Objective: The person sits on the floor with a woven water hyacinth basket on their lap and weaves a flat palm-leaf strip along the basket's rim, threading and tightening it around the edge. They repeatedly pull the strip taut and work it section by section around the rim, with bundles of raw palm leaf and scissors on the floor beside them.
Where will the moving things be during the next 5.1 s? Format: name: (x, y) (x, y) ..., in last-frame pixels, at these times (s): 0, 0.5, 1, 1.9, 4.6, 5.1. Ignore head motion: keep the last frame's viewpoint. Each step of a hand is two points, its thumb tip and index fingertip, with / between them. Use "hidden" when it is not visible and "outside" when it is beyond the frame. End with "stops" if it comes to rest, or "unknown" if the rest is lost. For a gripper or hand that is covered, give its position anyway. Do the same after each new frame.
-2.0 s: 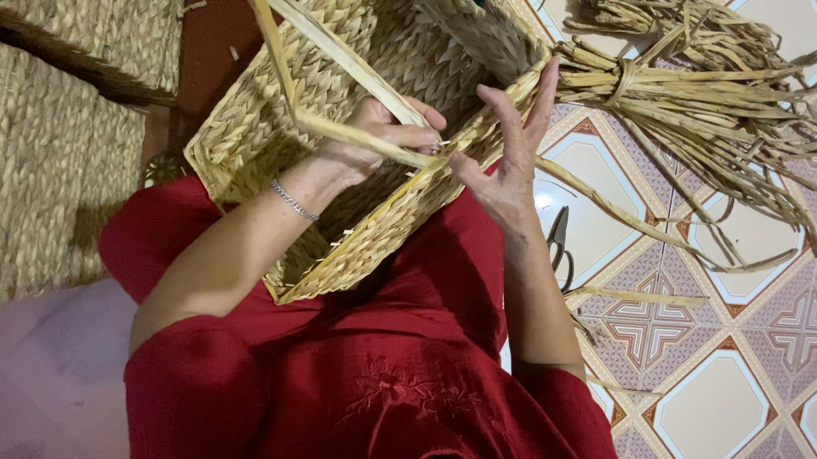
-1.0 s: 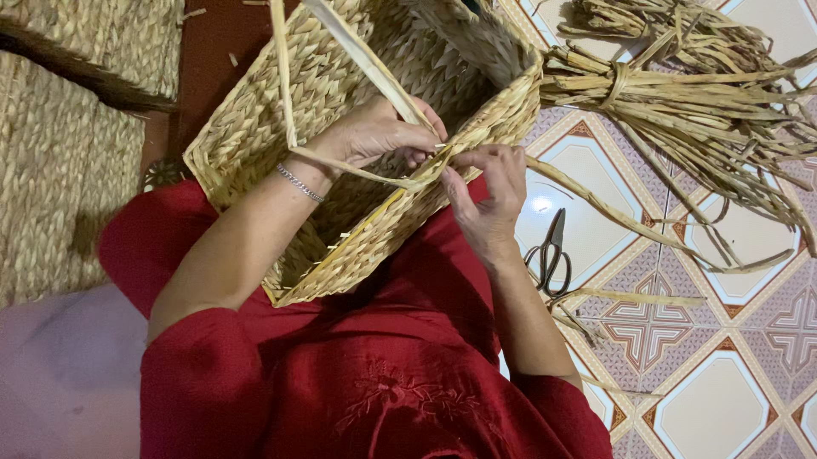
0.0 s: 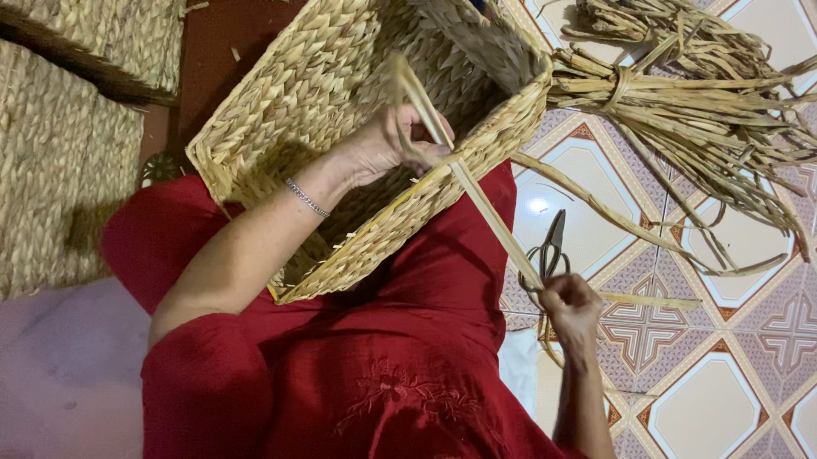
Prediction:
flat palm-leaf weaving strip: (431, 121) (507, 251) (497, 257) (456, 231) hidden (275, 79)
left hand: (442, 160)/(445, 135) (439, 156)/(449, 141) (445, 145)/(442, 138) (444, 159)/(443, 154) unknown
right hand: (550, 293)/(546, 284) (558, 361)/(571, 371) (529, 264)/(529, 247) (455, 237)/(462, 241) (444, 170)/(453, 164) (439, 163)/(457, 169)

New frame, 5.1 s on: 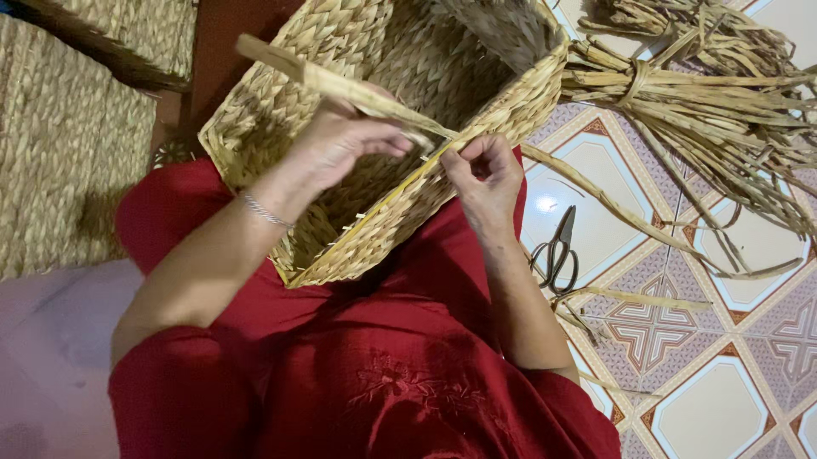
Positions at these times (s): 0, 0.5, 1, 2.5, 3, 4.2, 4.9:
woven water hyacinth basket: (380, 121) (378, 120) (378, 116) (379, 109) (380, 107) (377, 104) (377, 118)
flat palm-leaf weaving strip: (287, 64) (295, 30) (301, 18) (512, 258) (464, 189) (445, 236) hidden
left hand: (396, 121)/(394, 109) (438, 146)/(429, 121) (437, 144)/(444, 132) (433, 149)/(437, 148) (421, 163)/(426, 138) (428, 122)/(425, 126) unknown
right hand: (449, 154)/(467, 161) (445, 157)/(456, 153) (441, 160)/(455, 151) (558, 298)/(569, 297) (465, 197)/(473, 197) (469, 158)/(469, 119) (444, 162)/(457, 121)

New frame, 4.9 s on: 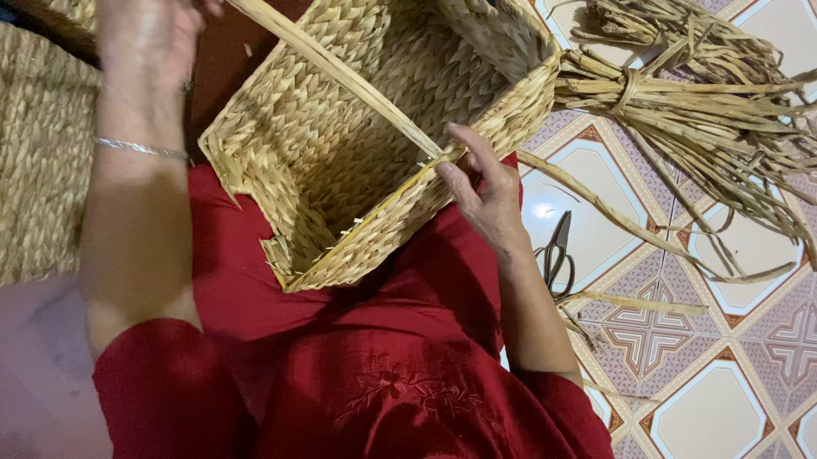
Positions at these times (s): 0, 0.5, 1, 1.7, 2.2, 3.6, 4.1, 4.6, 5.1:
flat palm-leaf weaving strip: hidden hidden (303, 76) (293, 50) (346, 49) (480, 226) (497, 253) (452, 189) (439, 205)
right hand: (441, 168)/(454, 127) (443, 166)/(457, 125) (446, 166)/(460, 125) (446, 163)/(472, 150) (446, 169)/(458, 160) (541, 299)/(543, 298) (543, 328)/(557, 324) (458, 204)/(461, 200) (433, 215)/(442, 225)

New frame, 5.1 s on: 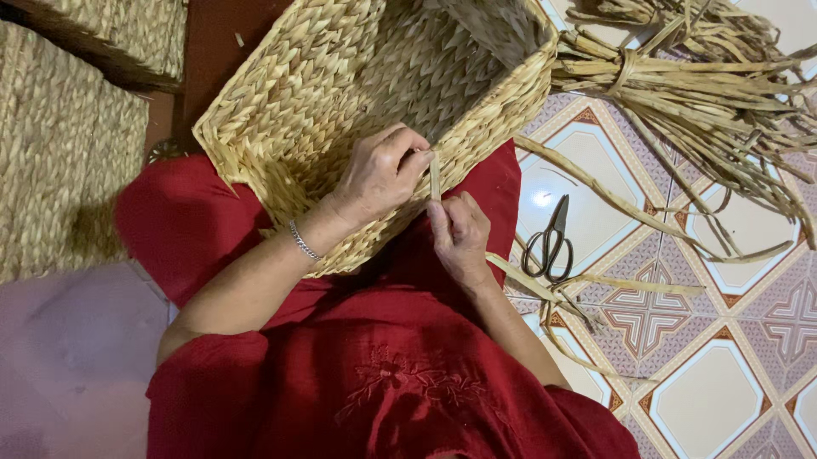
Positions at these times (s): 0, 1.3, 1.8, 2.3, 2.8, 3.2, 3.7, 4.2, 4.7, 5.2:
flat palm-leaf weaving strip: (437, 191) (250, 68) (256, 65) (263, 61) (270, 58) (311, 50) (318, 40) (457, 192) (483, 237) (480, 237)
left hand: (428, 151)/(420, 148) (159, 3)/outside unknown
right hand: (431, 202)/(440, 212) (437, 138)/(445, 124) (437, 164)/(454, 162) (432, 159)/(449, 167) (433, 160)/(449, 163) (430, 163)/(440, 158) (428, 168)/(439, 164) (533, 270)/(532, 270) (541, 319)/(551, 322) (498, 244)/(501, 217)

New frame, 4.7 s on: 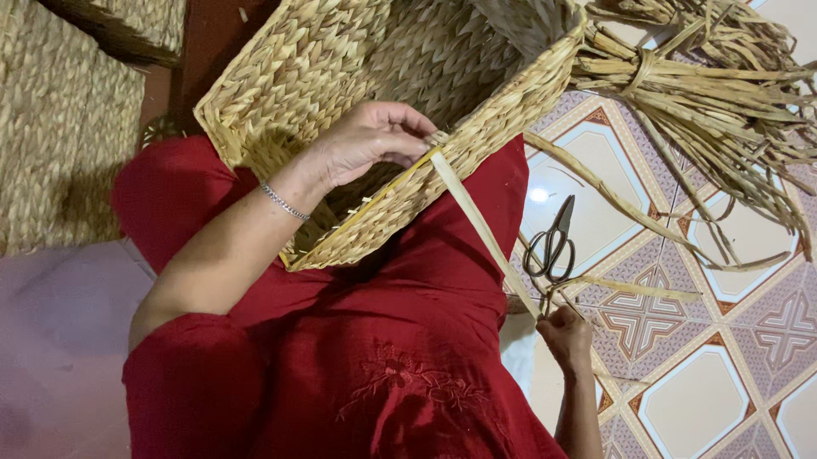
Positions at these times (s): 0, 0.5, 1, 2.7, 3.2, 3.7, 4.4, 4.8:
flat palm-leaf weaving strip: (485, 233) (485, 234) (463, 216) hidden hidden (317, 52) (302, 38) (330, 38)
left hand: (422, 146)/(432, 132) (427, 162)/(438, 131) (423, 161)/(426, 147) unknown
right hand: (537, 317)/(546, 320) (500, 242)/(505, 215) (470, 225)/(472, 240) (437, 167)/(445, 162) (444, 174)/(445, 173) (437, 165)/(455, 161) (433, 158)/(453, 162) (433, 160)/(443, 158)

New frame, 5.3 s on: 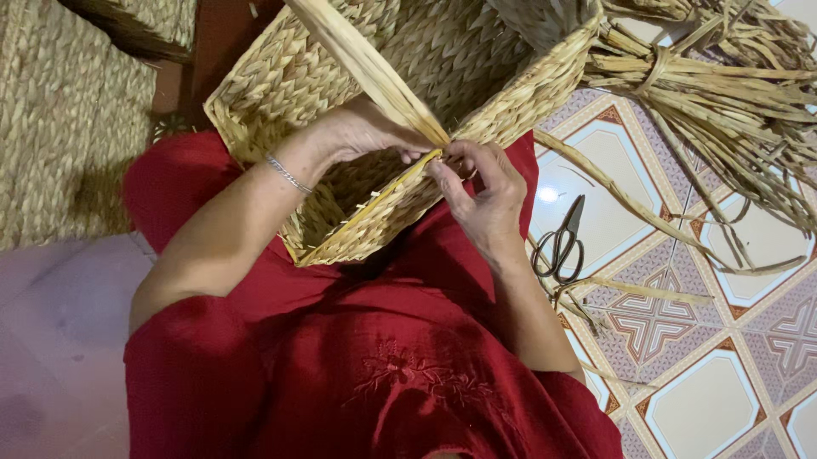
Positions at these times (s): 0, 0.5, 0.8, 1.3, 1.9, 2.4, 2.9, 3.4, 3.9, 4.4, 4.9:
flat palm-leaf weaving strip: (334, 36) (376, 64) (478, 189) (489, 230) (450, 196) (441, 218) (360, 230) (365, 190) (358, 167) (360, 170) (403, 193)
left hand: (434, 147)/(435, 138) (424, 112)/(430, 112) (440, 139)/(445, 135) (433, 155)/(441, 147) (423, 168)/(432, 146) (422, 173)/(430, 125) (392, 140)/(406, 154) (406, 105)/(425, 116) (411, 90)/(425, 118) (426, 141)/(439, 132) (438, 128)/(449, 121)
right hand: (437, 167)/(453, 152) (491, 186)/(493, 191) (563, 267)/(566, 271) (539, 312)/(547, 307) (443, 208)/(457, 221) (435, 231)/(448, 245) (440, 193)/(440, 186) (462, 144)/(466, 140) (467, 145)/(468, 137) (456, 135)/(479, 124) (459, 131)/(478, 122)

